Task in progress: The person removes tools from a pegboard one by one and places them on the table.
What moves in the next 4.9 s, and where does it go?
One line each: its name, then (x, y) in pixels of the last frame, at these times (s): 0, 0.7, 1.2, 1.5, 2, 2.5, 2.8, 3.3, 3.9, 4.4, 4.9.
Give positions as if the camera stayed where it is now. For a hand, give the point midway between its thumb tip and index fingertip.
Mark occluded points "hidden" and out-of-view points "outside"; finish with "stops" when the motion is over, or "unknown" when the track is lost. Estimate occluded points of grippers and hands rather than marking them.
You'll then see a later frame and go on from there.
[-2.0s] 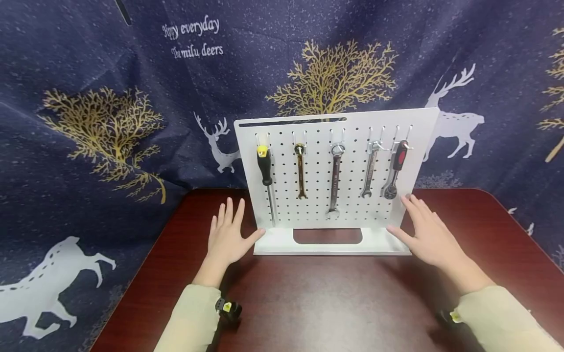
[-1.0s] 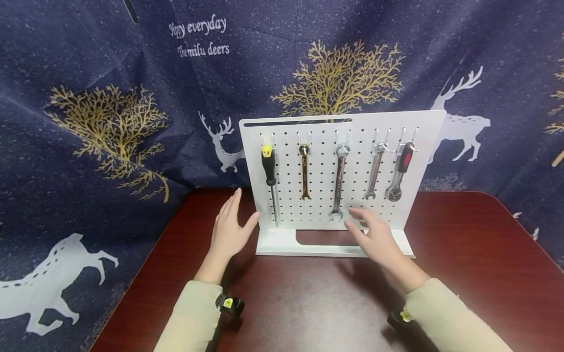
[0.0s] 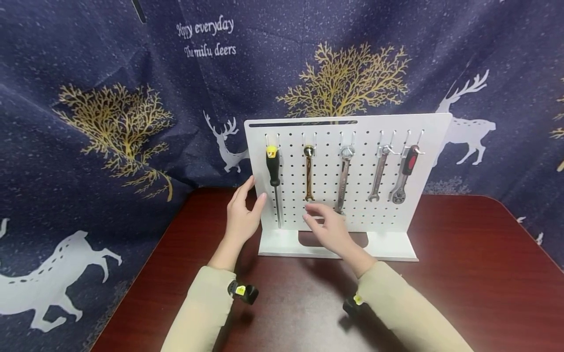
black and yellow screwdriver: (276, 186) (276, 186) (277, 188) (274, 189) (272, 188) (274, 193) (273, 195) (274, 198) (294, 210) (317, 233) (324, 254)
left hand: (257, 186) (269, 171) (272, 170) (271, 170) (268, 169) (270, 173) (270, 174) (270, 175) (289, 185) (312, 206) (322, 228)
right hand: (304, 211) (284, 211) (277, 215) (274, 220) (271, 219) (274, 224) (274, 228) (274, 238) (294, 249) (317, 272) (326, 292)

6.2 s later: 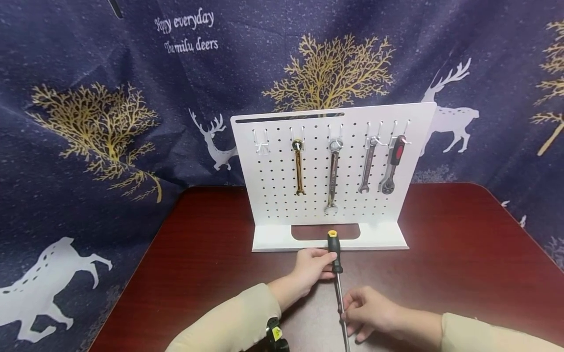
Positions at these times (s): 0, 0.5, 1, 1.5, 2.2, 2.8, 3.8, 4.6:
black and yellow screwdriver: (338, 280) (362, 279) (393, 277) (412, 277) (427, 276) (427, 274) (424, 268) (424, 268)
left hand: (335, 256) (355, 255) (384, 255) (404, 258) (420, 259) (420, 261) (386, 237) (316, 193)
right hand: (343, 318) (367, 316) (402, 315) (420, 316) (435, 311) (438, 308) (401, 249) (332, 208)

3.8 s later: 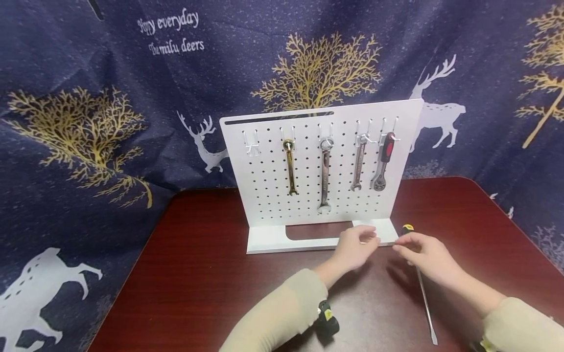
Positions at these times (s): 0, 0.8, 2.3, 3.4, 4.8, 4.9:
gold combination wrench: (291, 168) (291, 168) (291, 174) (293, 180) (331, 203) (334, 206)
left hand: (379, 234) (309, 192) (288, 160) (291, 166) (330, 191) (332, 193)
right hand: (394, 245) (325, 207) (294, 200) (295, 207) (332, 228) (336, 230)

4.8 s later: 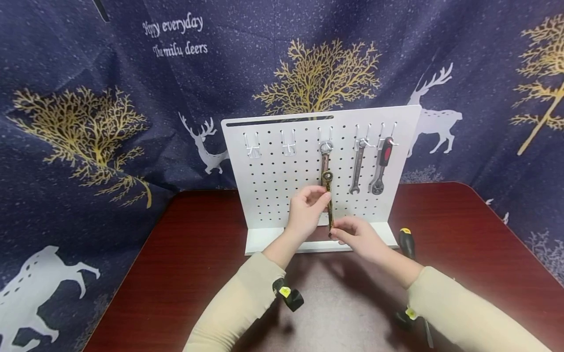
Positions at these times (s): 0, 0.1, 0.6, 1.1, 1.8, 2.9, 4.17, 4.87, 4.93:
gold combination wrench: (330, 205) (333, 208) (348, 218) (369, 230) (403, 251) (437, 270) stops
left hand: (329, 193) (331, 195) (347, 206) (367, 219) (401, 239) (436, 260) (438, 272) (435, 266) (433, 263)
right hand: (330, 231) (334, 232) (348, 240) (369, 250) (403, 263) (437, 284) (440, 282) (438, 271) (437, 269)

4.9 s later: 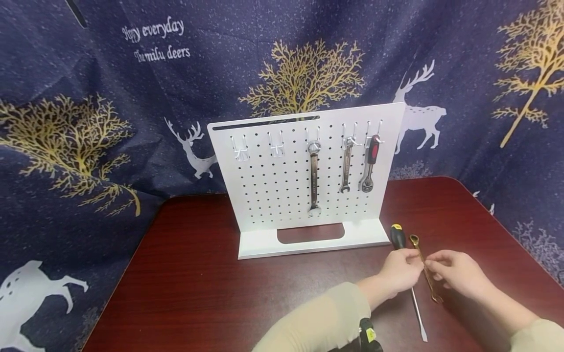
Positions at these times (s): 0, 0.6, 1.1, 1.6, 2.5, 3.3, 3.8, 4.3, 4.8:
large silver combination wrench: (314, 179) (314, 179) (314, 179) (314, 179) (315, 180) (317, 189) (318, 192) (320, 194) (322, 194)
left hand: (423, 258) (393, 236) (357, 213) (323, 196) (313, 174) (316, 176) (319, 179) (321, 181) (322, 182)
right hand: (428, 263) (401, 238) (367, 219) (347, 202) (317, 197) (317, 219) (320, 222) (321, 224) (323, 225)

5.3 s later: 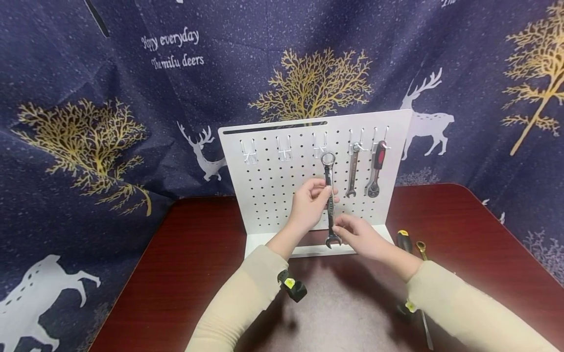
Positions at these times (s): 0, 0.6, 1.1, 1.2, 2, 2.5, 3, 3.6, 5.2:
large silver combination wrench: (330, 199) (338, 202) (353, 209) (356, 211) (386, 226) (407, 237) (421, 242) (433, 251) (451, 273)
left hand: (331, 186) (339, 189) (353, 197) (356, 198) (385, 212) (407, 222) (419, 231) (431, 240) unknown
right hand: (331, 229) (339, 232) (356, 239) (359, 240) (389, 256) (410, 262) (426, 264) (441, 268) (460, 285)

